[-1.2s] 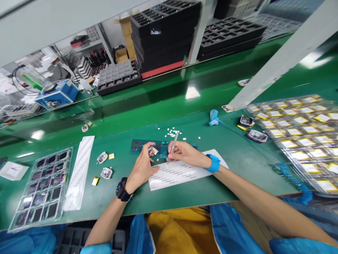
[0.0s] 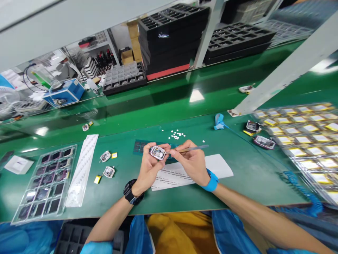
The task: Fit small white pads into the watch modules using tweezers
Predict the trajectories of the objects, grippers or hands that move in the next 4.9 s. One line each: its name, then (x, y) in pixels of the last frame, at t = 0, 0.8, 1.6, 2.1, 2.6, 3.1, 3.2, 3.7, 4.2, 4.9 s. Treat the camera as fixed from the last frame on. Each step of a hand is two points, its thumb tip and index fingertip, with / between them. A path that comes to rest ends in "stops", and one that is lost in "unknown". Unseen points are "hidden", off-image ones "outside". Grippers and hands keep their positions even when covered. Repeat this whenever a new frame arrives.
metal tweezers: (189, 149) (190, 150) (195, 133) (191, 136) (188, 139) (191, 135) (191, 134) (178, 149) (178, 154) (186, 138)
white watch module with yellow battery: (157, 152) (158, 151) (150, 132) (134, 117) stops
white watch module with yellow battery: (105, 156) (105, 156) (105, 156) (105, 156) (106, 156) (153, 142) (159, 143) (165, 153) (166, 154) (163, 152)
left hand: (167, 161)/(156, 145) (167, 160)/(155, 146) (152, 133)/(146, 127) (128, 125)/(124, 121) (111, 156)/(107, 151) (155, 140)/(146, 133) (158, 141)/(150, 136) (163, 153)/(164, 149) (163, 154)/(166, 152) (164, 150)/(161, 148)
right hand: (170, 150)/(176, 152) (170, 151)/(178, 153) (177, 136)/(182, 137) (175, 139)/(178, 141) (173, 143)/(176, 145) (180, 135)/(178, 141) (184, 133)/(179, 142) (171, 148)/(166, 150) (170, 153)/(167, 156) (183, 137)/(177, 138)

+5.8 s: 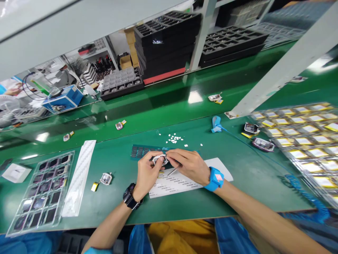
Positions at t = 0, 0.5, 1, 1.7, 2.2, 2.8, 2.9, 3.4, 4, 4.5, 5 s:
metal tweezers: (176, 169) (175, 170) (170, 166) (172, 159) (173, 163) hidden hidden hidden (202, 149) (179, 145) (179, 142)
white watch module with yellow battery: (160, 159) (161, 162) (160, 163) (162, 163) (163, 160) (164, 160) (164, 160) (167, 161) (148, 147) stops
left hand: (163, 157)/(164, 154) (166, 160)/(166, 156) (164, 159)/(166, 158) (163, 159)/(165, 158) (167, 161)/(165, 150) (169, 161)/(166, 151) (169, 162)/(167, 151) (169, 163)/(170, 152) (152, 144)/(150, 142) (151, 145)/(152, 144) (151, 145)/(152, 144)
right hand: (169, 157)/(164, 158) (169, 159)/(163, 160) (166, 159)/(164, 160) (166, 159)/(164, 162) (167, 157)/(165, 160) (169, 156)/(165, 157) (170, 157)/(166, 158) (171, 159)/(168, 159) (187, 149)/(186, 153) (169, 147)/(170, 150) (169, 146)/(172, 149)

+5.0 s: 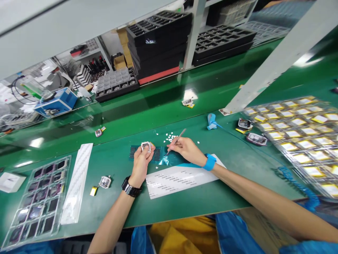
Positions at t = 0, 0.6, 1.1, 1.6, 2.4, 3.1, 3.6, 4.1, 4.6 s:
metal tweezers: (176, 141) (182, 147) (179, 151) (178, 153) (183, 151) (194, 151) (194, 156) (195, 147) (192, 153)
white watch module with yellow battery: (146, 147) (159, 155) (160, 159) (161, 160) (159, 158) (163, 162) (168, 166) (164, 161) (161, 161)
left hand: (148, 145)/(150, 144) (163, 154)/(160, 146) (159, 154)/(162, 150) (160, 156)/(163, 150) (166, 163)/(162, 149) (173, 165)/(166, 154) (177, 171)/(172, 159) (168, 164)/(161, 154) (166, 165)/(156, 155)
right hand: (167, 146)/(170, 148) (168, 153)/(171, 153) (167, 156)/(168, 159) (167, 157)/(166, 162) (171, 158)/(172, 158) (181, 157)/(186, 156) (184, 165)/(188, 166) (180, 152)/(183, 152) (173, 157)/(177, 157)

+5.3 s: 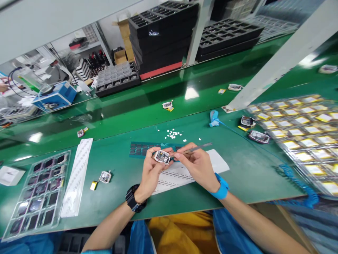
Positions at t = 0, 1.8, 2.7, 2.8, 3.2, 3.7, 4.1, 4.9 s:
metal tweezers: (192, 150) hidden (168, 156) (168, 156) (175, 139) (175, 161) (171, 165) (170, 162)
white watch module with yellow battery: (162, 157) (115, 123) stops
white watch module with yellow battery: (167, 105) (157, 104) (158, 153) (159, 153) (156, 153) (157, 153) (158, 155) (158, 156)
left hand: (168, 160)/(159, 150) (160, 108)/(157, 104) (156, 155)/(158, 146) (155, 155)/(158, 147) (155, 154)/(155, 148) (162, 151)/(157, 148) (163, 154)/(159, 150) (166, 156)/(160, 153)

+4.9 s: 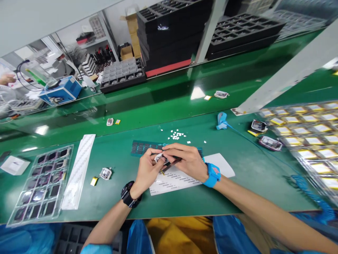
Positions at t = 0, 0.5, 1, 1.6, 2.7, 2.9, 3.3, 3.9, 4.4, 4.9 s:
metal tweezers: (172, 164) (172, 161) (181, 141) (179, 145) (176, 159) (204, 143) (203, 155) (197, 153) (210, 155) (202, 162)
left hand: (169, 157)/(162, 153) (166, 155)/(162, 155) (165, 155)/(163, 156) (164, 157)/(162, 159) (168, 159)/(166, 150) (160, 154)/(164, 150) (166, 152)/(162, 153) (170, 157)/(168, 157) (169, 157)/(165, 147) (168, 161)/(165, 150)
right hand: (167, 154)/(161, 155) (166, 154)/(160, 156) (164, 155)/(162, 154) (165, 156)/(164, 158) (168, 153)/(165, 156) (195, 137)/(182, 154) (187, 165)/(190, 166) (185, 165)/(188, 166) (188, 157)/(192, 157) (176, 160)/(180, 163)

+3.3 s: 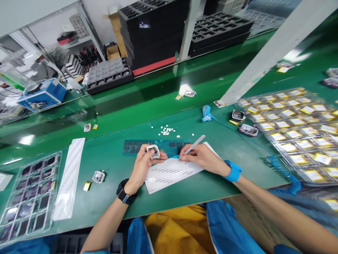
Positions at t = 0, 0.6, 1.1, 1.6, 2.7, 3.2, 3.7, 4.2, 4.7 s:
metal tweezers: (192, 147) (186, 146) (196, 146) (190, 154) (186, 134) (186, 134) (192, 129) (185, 135) (184, 131)
white watch module with yellow battery: (153, 151) (159, 156) (156, 153) (157, 155) (146, 144) stops
left hand: (156, 148)/(154, 150) (162, 152)/(159, 153) (159, 152)/(156, 144) (158, 156)/(155, 147) (152, 142)/(146, 138) stops
right hand: (178, 158)/(181, 159) (176, 159)/(179, 159) (177, 150)/(181, 150) (166, 155)/(170, 157) (173, 137)/(175, 138) (173, 138)/(176, 141) (178, 134)/(181, 136) (172, 139)/(173, 142) (173, 137)/(176, 140)

